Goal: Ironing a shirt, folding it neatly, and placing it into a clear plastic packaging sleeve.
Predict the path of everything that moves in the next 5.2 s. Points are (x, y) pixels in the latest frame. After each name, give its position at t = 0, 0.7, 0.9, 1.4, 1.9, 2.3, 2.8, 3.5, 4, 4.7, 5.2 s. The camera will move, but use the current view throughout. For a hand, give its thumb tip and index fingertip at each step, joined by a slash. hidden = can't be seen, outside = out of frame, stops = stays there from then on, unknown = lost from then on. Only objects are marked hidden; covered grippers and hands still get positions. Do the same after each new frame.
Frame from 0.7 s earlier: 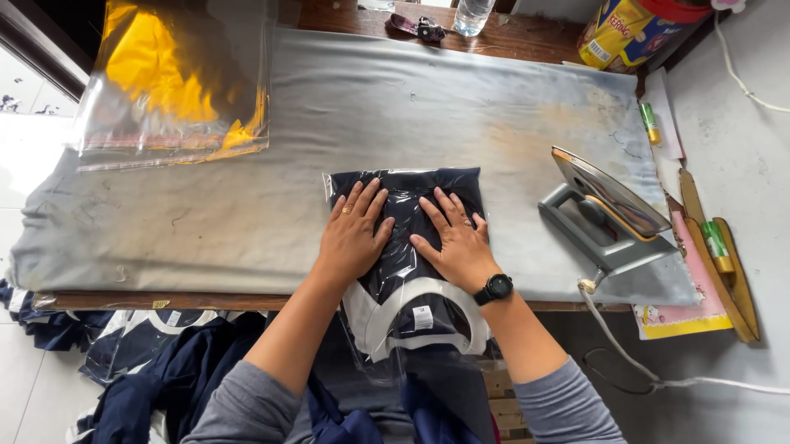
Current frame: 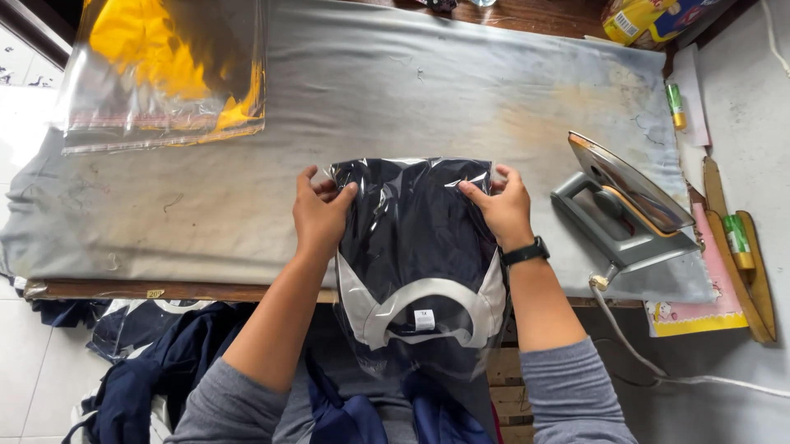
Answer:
folded navy and white shirt in clear plastic sleeve: (417, 259) (523, 56) (427, 147) (410, 192) (408, 194) (406, 202) (420, 181) (399, 195) (401, 207) stops
left hand: (354, 189)/(316, 172) (339, 75)/(287, 69) (337, 232)/(358, 235) (405, 221)/(403, 186) (405, 182)/(381, 145) (381, 148)/(366, 115) (375, 103)/(355, 89) (338, 281)/(340, 284) (324, 327)/(330, 321) (397, 266)/(393, 224) (393, 300)/(392, 251)
right hand: (463, 185)/(492, 171) (630, 72)/(701, 65) (522, 219)/(517, 235) (443, 213)/(447, 179) (418, 180)/(440, 146) (421, 148)/(433, 119) (477, 106)/(491, 91) (483, 277)/(470, 266) (488, 305)/(476, 302) (401, 287)/(402, 240) (407, 304)/(414, 260)

